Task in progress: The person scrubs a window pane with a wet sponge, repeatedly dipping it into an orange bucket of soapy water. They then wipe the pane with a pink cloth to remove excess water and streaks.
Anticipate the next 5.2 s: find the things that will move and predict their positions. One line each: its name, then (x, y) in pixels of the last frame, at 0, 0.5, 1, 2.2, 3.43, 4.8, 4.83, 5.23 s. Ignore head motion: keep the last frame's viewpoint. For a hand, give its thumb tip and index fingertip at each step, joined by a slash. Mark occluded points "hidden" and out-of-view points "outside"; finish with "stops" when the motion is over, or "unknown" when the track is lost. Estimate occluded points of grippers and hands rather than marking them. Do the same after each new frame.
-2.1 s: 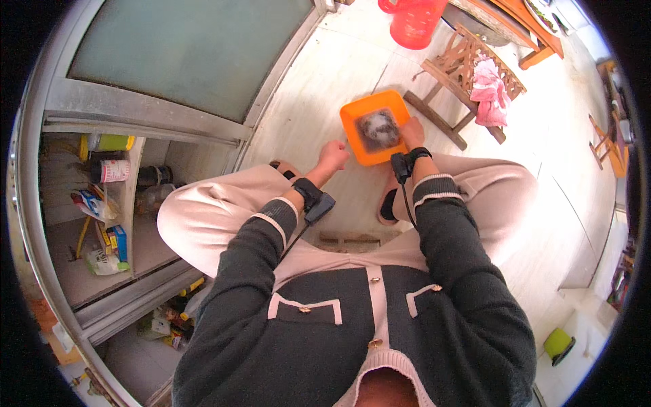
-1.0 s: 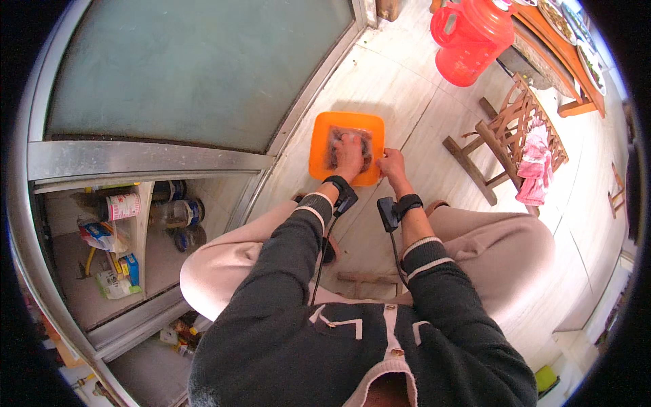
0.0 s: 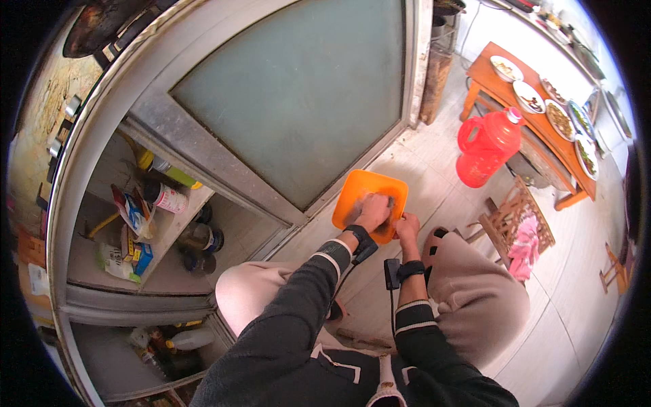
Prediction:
orange square plastic basin: (370, 206) (368, 191) (347, 199) (326, 209) stops
gray scouring sponge: (384, 203) (367, 188) (323, 175) (234, 128) (248, 170) (258, 173) (252, 165) (245, 156)
left hand: (384, 208)/(384, 205) (373, 191)/(374, 186) (320, 188)/(323, 177) (214, 151)/(212, 145) (245, 187)/(252, 177) (241, 188)/(248, 180) (234, 182)/(241, 174) (224, 175)/(233, 164)
right hand: (393, 218)/(395, 215) (392, 206)/(390, 203) (373, 205)/(371, 205) (358, 208)/(359, 209) stops

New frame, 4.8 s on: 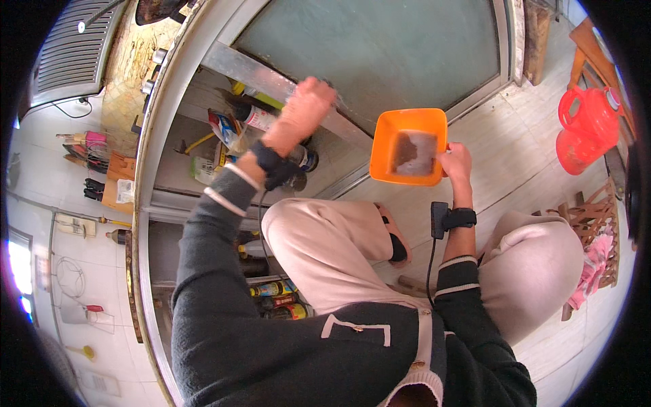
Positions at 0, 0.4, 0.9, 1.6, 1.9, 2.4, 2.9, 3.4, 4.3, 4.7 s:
orange square plastic basin: (409, 148) (409, 148) (410, 149) (413, 146) (413, 147) (413, 148) (413, 148) (415, 149) (425, 149) (429, 150)
gray scouring sponge: (324, 91) (313, 82) (262, 48) (303, 81) (277, 71) (267, 65) (255, 53) (251, 49) (320, 106) (282, 77)
left hand: (316, 106)/(323, 100) (305, 99)/(314, 90) (260, 65)/(266, 56) (288, 95)/(296, 78) (270, 82)/(267, 71) (264, 81)/(261, 69) (247, 72)/(249, 57) (245, 78)/(252, 55) (307, 119)/(313, 111) (275, 99)/(282, 85)
right hand: (439, 154)/(441, 153) (440, 155)/(442, 155) (441, 155)/(442, 153) (443, 155)/(444, 150) (444, 154)/(445, 150) (443, 155)/(445, 151) (443, 155)/(445, 150) (445, 157)/(447, 153) (454, 158)/(457, 157) (458, 161)/(459, 161)

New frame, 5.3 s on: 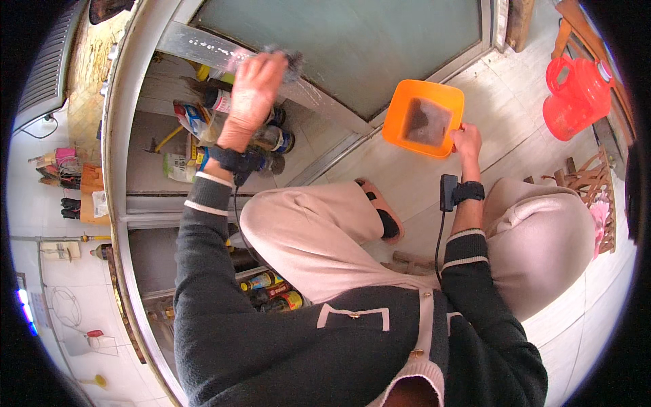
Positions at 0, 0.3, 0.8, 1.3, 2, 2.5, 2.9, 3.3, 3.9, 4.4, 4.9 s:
orange square plastic basin: (424, 119) (433, 116) (453, 114) (460, 124) (435, 121) (441, 115) (458, 108) (475, 112) (481, 120) (479, 113) (479, 113)
gray scouring sponge: (284, 63) (337, 103) (348, 116) (385, 121) (433, 120) (436, 116) (450, 74) (476, 50) (466, 62) (472, 54) (463, 57)
left hand: (280, 85)/(290, 65) (329, 115)/(338, 103) (338, 123)/(349, 113) (375, 127)/(381, 121) (430, 131)/(431, 123) (425, 119)/(430, 115) (439, 80)/(447, 69) (472, 58)/(475, 47) (468, 71)/(467, 61) (472, 65)/(471, 55) (466, 69)/(467, 61)
right hand: (452, 131)/(454, 131) (459, 132)/(460, 132) (473, 132)/(476, 134) (481, 147)/(483, 145) (458, 146)/(458, 139) (460, 138)/(462, 134) (470, 135)/(473, 132) (486, 144)/(489, 140) (493, 154)/(494, 151) (505, 139)/(507, 154) (503, 29)/(507, 32)

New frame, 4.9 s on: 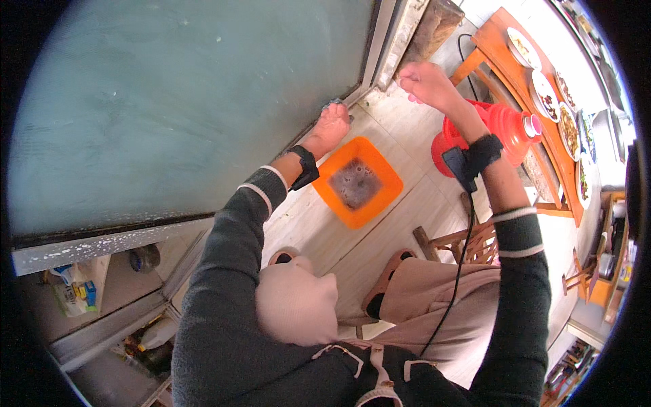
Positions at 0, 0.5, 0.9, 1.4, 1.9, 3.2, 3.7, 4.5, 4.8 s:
gray scouring sponge: (337, 108) (357, 92) (342, 102) (353, 89) (319, 118) (354, 175) (350, 168) (350, 82) (352, 83)
left hand: (339, 122)/(341, 111) (355, 101)/(359, 87) (345, 114)/(349, 94) (356, 103)/(356, 97) (328, 125)/(330, 116) (352, 192)/(359, 184) (352, 179)/(355, 173) (355, 100)/(359, 89) (347, 104)/(349, 93)
right hand: (399, 80)/(401, 82) (363, 29)/(385, 22) (374, 20)/(389, 12) (373, 19)/(388, 12) (372, 19)/(382, 4) (372, 17)/(385, 14) (372, 19)/(383, 8) (373, 17)/(382, 2) (372, 18)/(381, 1)

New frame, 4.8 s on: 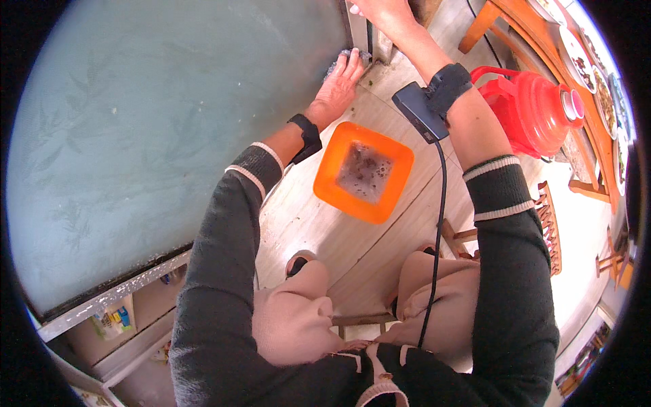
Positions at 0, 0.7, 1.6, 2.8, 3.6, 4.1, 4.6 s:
gray scouring sponge: (347, 63) (342, 74) (314, 116) (299, 137) (302, 135) (245, 218) (238, 223)
left hand: (345, 88)/(347, 75) (350, 93)/(351, 84) (323, 132)/(322, 114) (305, 154)/(303, 136) (316, 145)/(312, 130) (259, 225)/(255, 214) (251, 231)/(249, 224)

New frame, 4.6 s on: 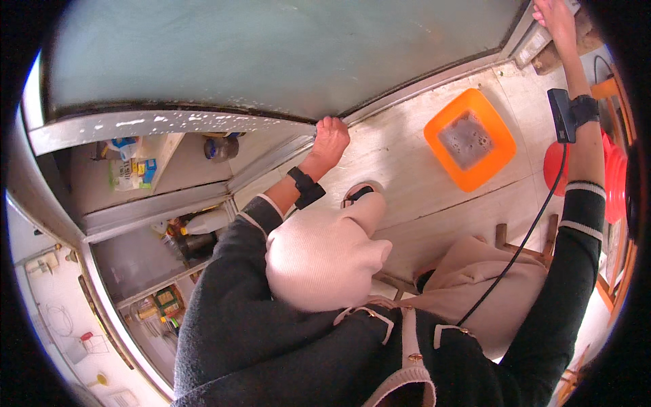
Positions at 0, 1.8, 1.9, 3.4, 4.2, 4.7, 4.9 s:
gray scouring sponge: (327, 125) outside outside outside hidden hidden hidden
left hand: (335, 139)/(336, 131) (298, 7)/outside (327, 27)/outside outside unknown
right hand: outside (473, 138)/(476, 79) (470, 143)/(473, 83) (446, 195)/(450, 173) (453, 162)/(452, 143) (443, 150)/(442, 134) (442, 148)/(442, 132)

